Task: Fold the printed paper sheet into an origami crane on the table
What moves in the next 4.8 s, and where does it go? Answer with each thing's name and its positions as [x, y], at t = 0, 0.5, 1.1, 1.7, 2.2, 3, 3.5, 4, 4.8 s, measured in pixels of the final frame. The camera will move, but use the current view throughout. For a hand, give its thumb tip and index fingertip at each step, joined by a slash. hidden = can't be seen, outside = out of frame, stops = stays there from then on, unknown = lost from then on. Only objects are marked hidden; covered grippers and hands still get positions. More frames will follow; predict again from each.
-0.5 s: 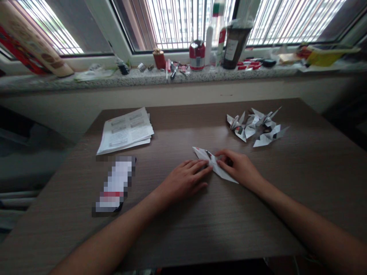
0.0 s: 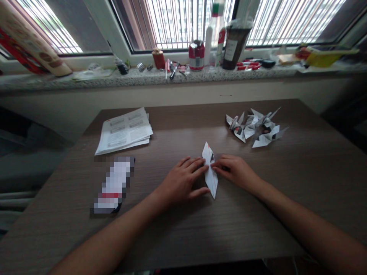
left hand: [209, 192]/[210, 168] [207, 191]/[210, 174] [202, 188]/[209, 173] [201, 188]/[208, 179] [202, 191]/[211, 179] [206, 173]/[206, 175] [207, 174]/[207, 174] [206, 172]/[204, 174] [203, 174]/[206, 172]
right hand: [214, 168]/[212, 169] [215, 170]/[214, 166] [218, 171]/[218, 172] [217, 177]/[214, 176] [216, 177]/[215, 178] [215, 170]/[215, 172] stops

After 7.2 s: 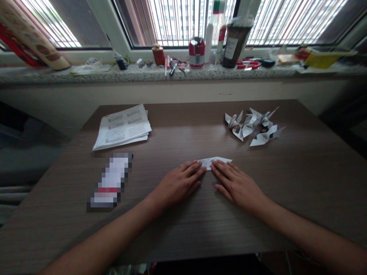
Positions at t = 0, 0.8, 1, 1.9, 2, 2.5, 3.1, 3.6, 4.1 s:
left hand: [200, 183]/[206, 170] [200, 183]/[206, 169] [197, 187]/[205, 169] [196, 187]/[201, 172] [196, 186]/[201, 172] [201, 189]/[205, 173] [202, 186]/[207, 169] [203, 188]/[208, 170] [199, 177]/[201, 162]
right hand: [216, 186]/[209, 167] [213, 192]/[207, 169] [212, 195]/[207, 169] [213, 194]/[208, 169] [215, 194]/[211, 169] [215, 186]/[208, 165] [216, 180]/[206, 166] [217, 180]/[207, 167] [217, 187]/[206, 173]

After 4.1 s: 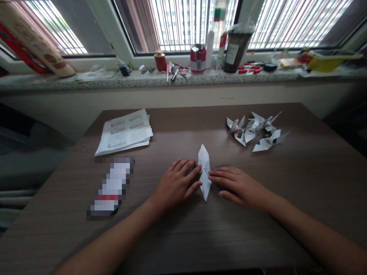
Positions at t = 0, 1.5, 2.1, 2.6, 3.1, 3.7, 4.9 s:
left hand: [201, 183]/[203, 168] [193, 183]/[205, 178] [195, 183]/[205, 176] [198, 187]/[205, 177] [196, 190]/[205, 184] [200, 177]/[201, 178] [202, 175]/[199, 176]
right hand: [219, 194]/[208, 180] [218, 185]/[209, 175] [218, 188]/[207, 173] [218, 188]/[208, 174] [219, 188]/[211, 179] [211, 176]/[211, 175] [210, 173]/[214, 174]

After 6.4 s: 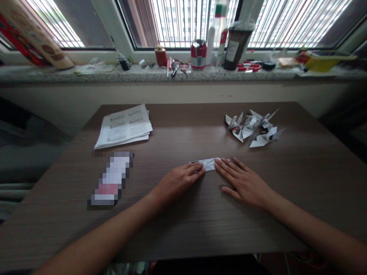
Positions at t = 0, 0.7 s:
right hand: [222, 189]/[214, 166] [211, 170]/[209, 169]

